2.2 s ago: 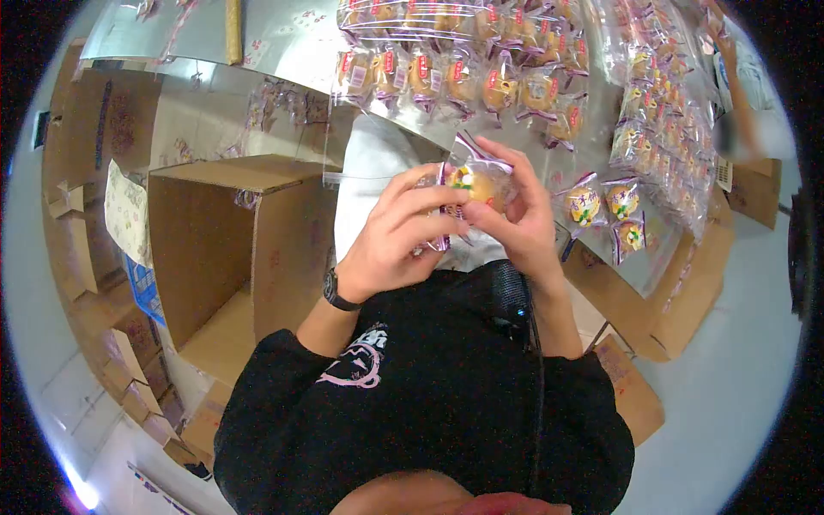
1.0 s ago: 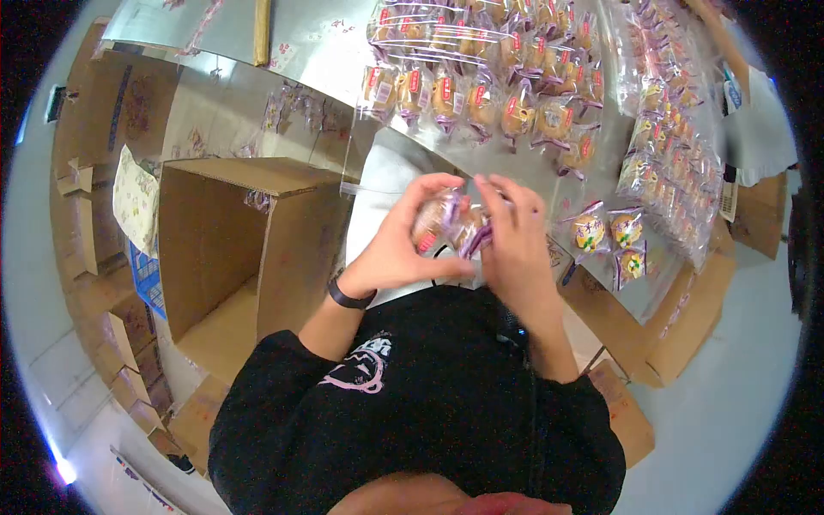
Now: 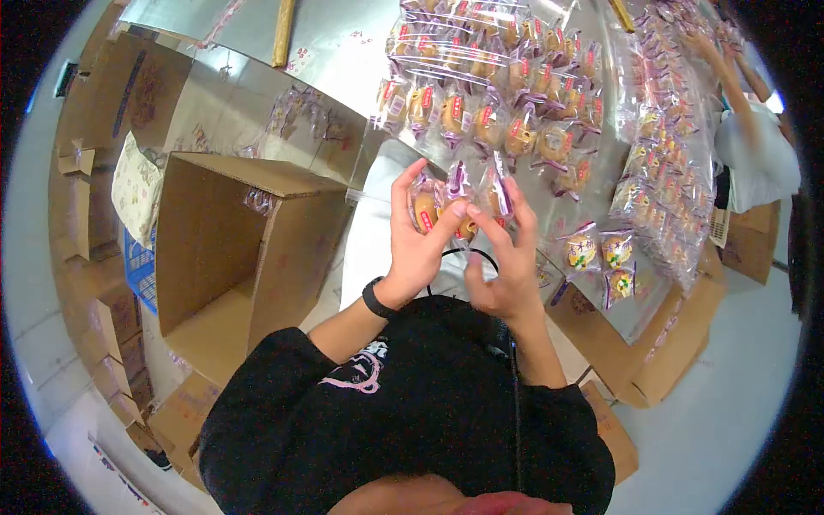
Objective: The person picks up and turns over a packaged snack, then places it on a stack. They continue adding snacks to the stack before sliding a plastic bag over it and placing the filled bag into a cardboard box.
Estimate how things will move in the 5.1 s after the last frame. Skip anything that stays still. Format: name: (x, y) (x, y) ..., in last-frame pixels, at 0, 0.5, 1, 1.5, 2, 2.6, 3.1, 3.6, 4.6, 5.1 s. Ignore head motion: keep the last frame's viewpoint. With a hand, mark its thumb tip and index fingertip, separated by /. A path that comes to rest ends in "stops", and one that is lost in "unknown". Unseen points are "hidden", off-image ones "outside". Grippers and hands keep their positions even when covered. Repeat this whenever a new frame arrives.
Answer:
bunch of purple-wrapped snack cakes: (458, 203) (463, 202) (493, 216) (479, 213) (476, 214) (485, 221) (484, 225) (500, 231) (457, 215) (459, 167)
left hand: (460, 206)/(423, 160) (464, 225)/(421, 156) (464, 243)/(463, 168) (483, 236)/(475, 176) (475, 224)/(462, 172) (439, 196)/(474, 179) (443, 201)/(473, 190) (467, 231)/(488, 193) (456, 145)/(462, 100) (449, 134)/(456, 98)
right hand: (466, 253)/(468, 203) (443, 260)/(453, 200) (449, 241)/(480, 193) (456, 258)/(507, 196) (468, 237)/(491, 220) (444, 254)/(466, 207) (454, 256)/(469, 215) (465, 258)/(480, 216) (443, 259)/(442, 225) (434, 195)/(456, 155)

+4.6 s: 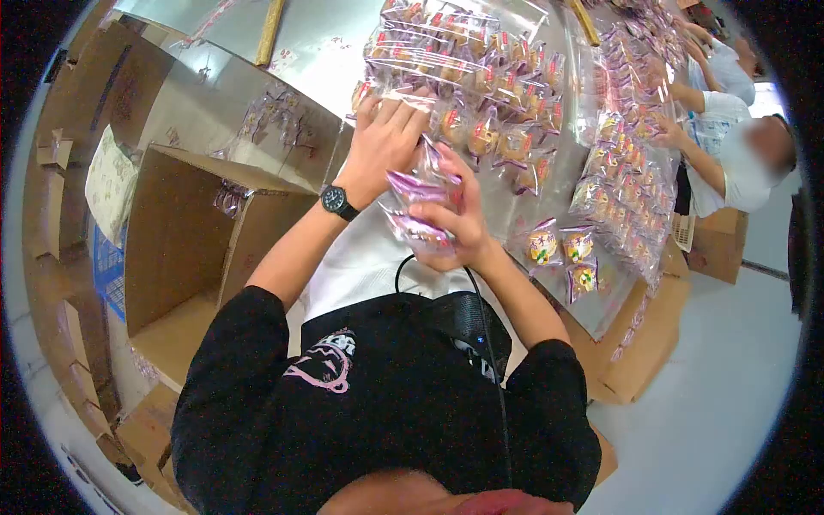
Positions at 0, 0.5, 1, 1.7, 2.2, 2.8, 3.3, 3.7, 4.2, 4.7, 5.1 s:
bunch of purple-wrapped snack cakes: (422, 203) (425, 160) (437, 155) (444, 184) (452, 162) (440, 136) (437, 138) (429, 139) (437, 123) (456, 133) (451, 125)
clear plastic bag of snacks: (460, 93) (459, 81) (452, 80) (451, 79) (455, 80) (455, 79) (447, 80) (451, 79) (449, 75) (449, 77) (453, 71)
left hand: (423, 143)/(430, 101) (417, 132)/(425, 99) (408, 128)/(417, 97) (419, 130)/(431, 101) (411, 131)/(425, 104) (404, 129)/(422, 100) (403, 131)/(427, 95) (399, 128)/(415, 100) (401, 124)/(407, 107) (407, 121)/(420, 102) (408, 120)/(423, 105)
right hand: (409, 247)/(408, 211) (401, 187)/(422, 148) (414, 181)/(433, 147) (423, 200)/(449, 168) (424, 178)/(438, 152) (427, 171)/(434, 131) (425, 175)/(435, 137) (428, 168)/(422, 125) (445, 153)/(439, 107) (449, 160)/(456, 118) (433, 161)/(446, 110)

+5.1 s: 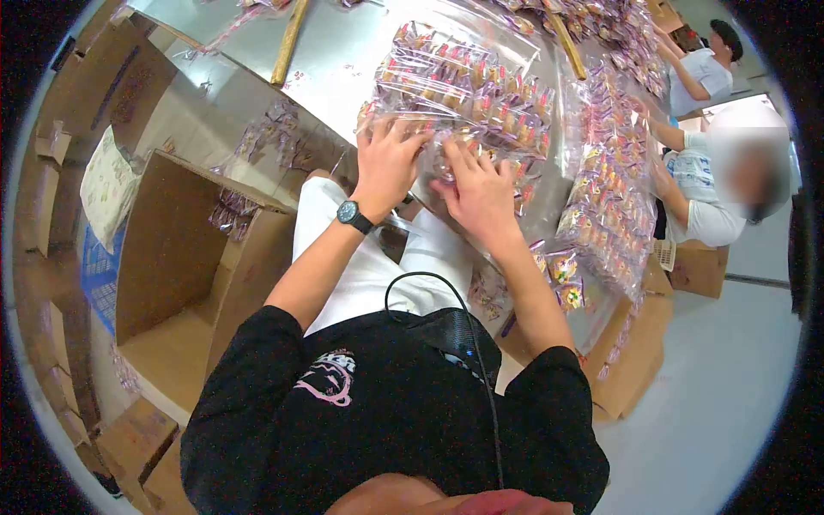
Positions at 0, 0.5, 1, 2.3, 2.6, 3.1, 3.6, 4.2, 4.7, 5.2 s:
bunch of purple-wrapped snack cakes: (453, 154) (455, 152) (461, 142) (471, 149) (480, 155) (502, 174) (476, 163) (472, 163) (477, 161) (481, 153)
left hand: (414, 149)/(428, 135) (409, 146)/(419, 136) (430, 150)/(432, 124) (442, 145)/(445, 120) (446, 160)/(468, 135) (445, 154)/(453, 138) (452, 152)/(455, 133) (445, 155)/(455, 137) (448, 157)/(462, 133) (454, 147)/(457, 126)
right hand: (435, 187)/(450, 140) (438, 167)/(463, 149) (443, 165)/(458, 127) (454, 164)/(464, 134) (459, 177)/(475, 142) (499, 193)/(525, 169) (463, 176)/(485, 142) (458, 184)/(479, 153) (461, 177)/(491, 152) (469, 164)/(489, 153)

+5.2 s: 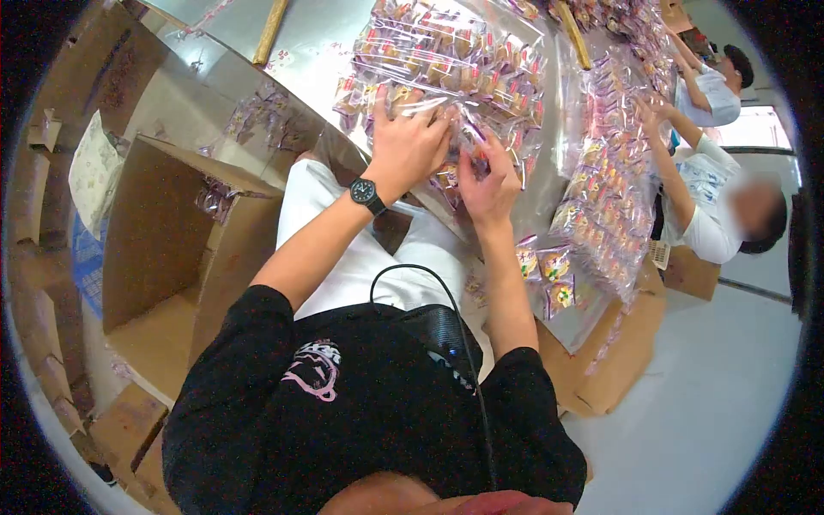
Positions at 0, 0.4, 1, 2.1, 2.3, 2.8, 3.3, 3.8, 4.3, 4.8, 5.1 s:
bunch of purple-wrapped snack cakes: (474, 142) (468, 147) (474, 133) (482, 133) (480, 130) (487, 131) (482, 119) hidden hidden hidden hidden
left hand: (444, 134)/(449, 112) (437, 136)/(450, 111) (441, 126)/(444, 103) (470, 147)/(469, 112) (467, 134)/(464, 109) (471, 125)/(469, 110) (458, 137)/(464, 111) (450, 130)/(473, 110) (456, 136)/(475, 106) (455, 131)/(475, 109) (454, 136)/(470, 110)
right hand: (460, 152)/(483, 143) (464, 173)/(474, 168) (473, 156)/(464, 134) (482, 156)/(488, 108) (483, 158)/(482, 132) (481, 149)/(489, 136) (481, 134)/(495, 113) (469, 140)/(483, 106) (488, 148)/(497, 116) (487, 145)/(486, 118) (484, 140)/(489, 116)

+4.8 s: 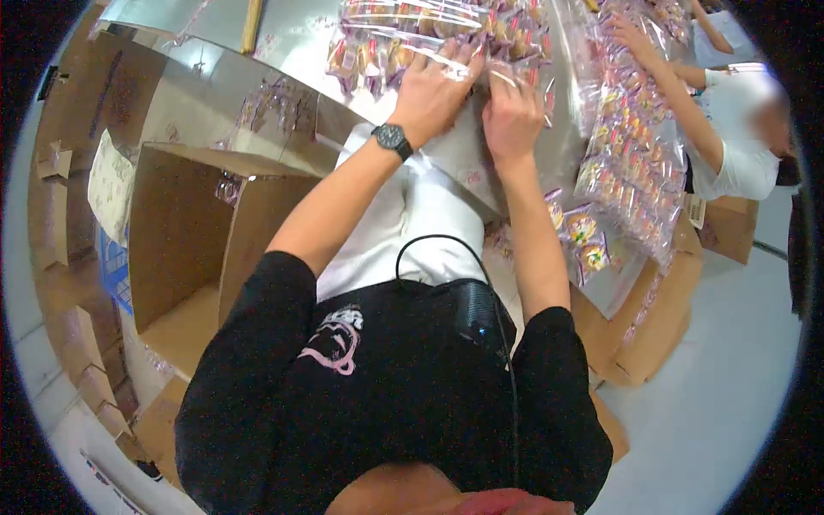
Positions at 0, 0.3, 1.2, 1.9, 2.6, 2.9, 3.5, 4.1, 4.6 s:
clear plastic bag of snacks: (444, 45) (445, 46) (441, 56) (438, 54) (449, 77) (451, 65) stops
left hand: (457, 88)/(476, 62) (458, 93)/(470, 64) (517, 120)/(532, 83) (510, 121)/(537, 93) (404, 224)/(408, 216) (277, 234)/(275, 228) (306, 263)/(300, 256) (313, 259)/(305, 255) (350, 238)/(339, 237)
right hand: (495, 98)/(489, 70) (490, 94)/(491, 67) (540, 127)/(551, 110) (543, 137)/(544, 123) (485, 217)/(489, 209) (438, 272)/(431, 251) (440, 225)/(441, 199) (446, 223)/(449, 218) (454, 215)/(459, 215)

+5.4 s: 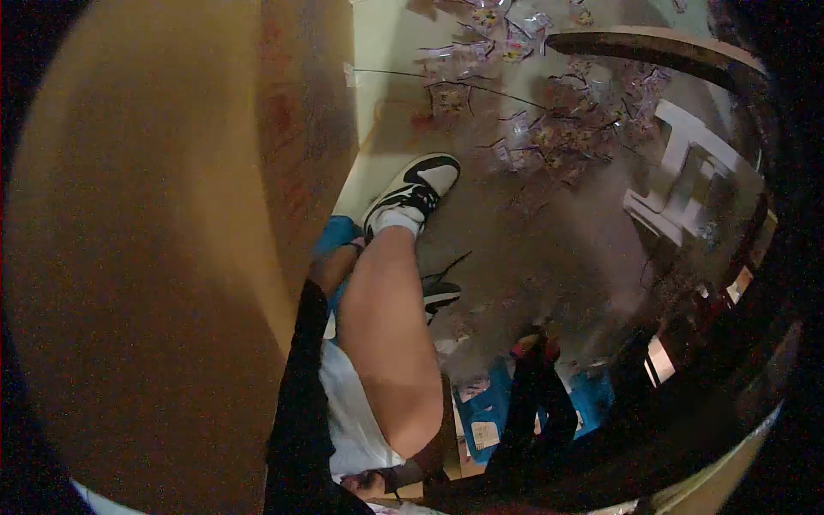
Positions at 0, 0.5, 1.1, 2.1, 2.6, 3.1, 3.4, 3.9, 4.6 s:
single purple-wrapped snack cake: hidden hidden (248, 514) hidden hidden hidden hidden (306, 494) (313, 483)
left hand: (339, 291)/(328, 261) (325, 253)/(323, 211) outside outside outside (300, 505)/(302, 502) (303, 509)/(304, 504) (298, 486)/(313, 485) (306, 478)/(314, 470)
right hand: (391, 441)/(395, 438) (355, 468)/(358, 464) (342, 490)/(349, 489) outside outside outside outside/(321, 506) (311, 513)/(317, 496) (338, 497)/(343, 484)

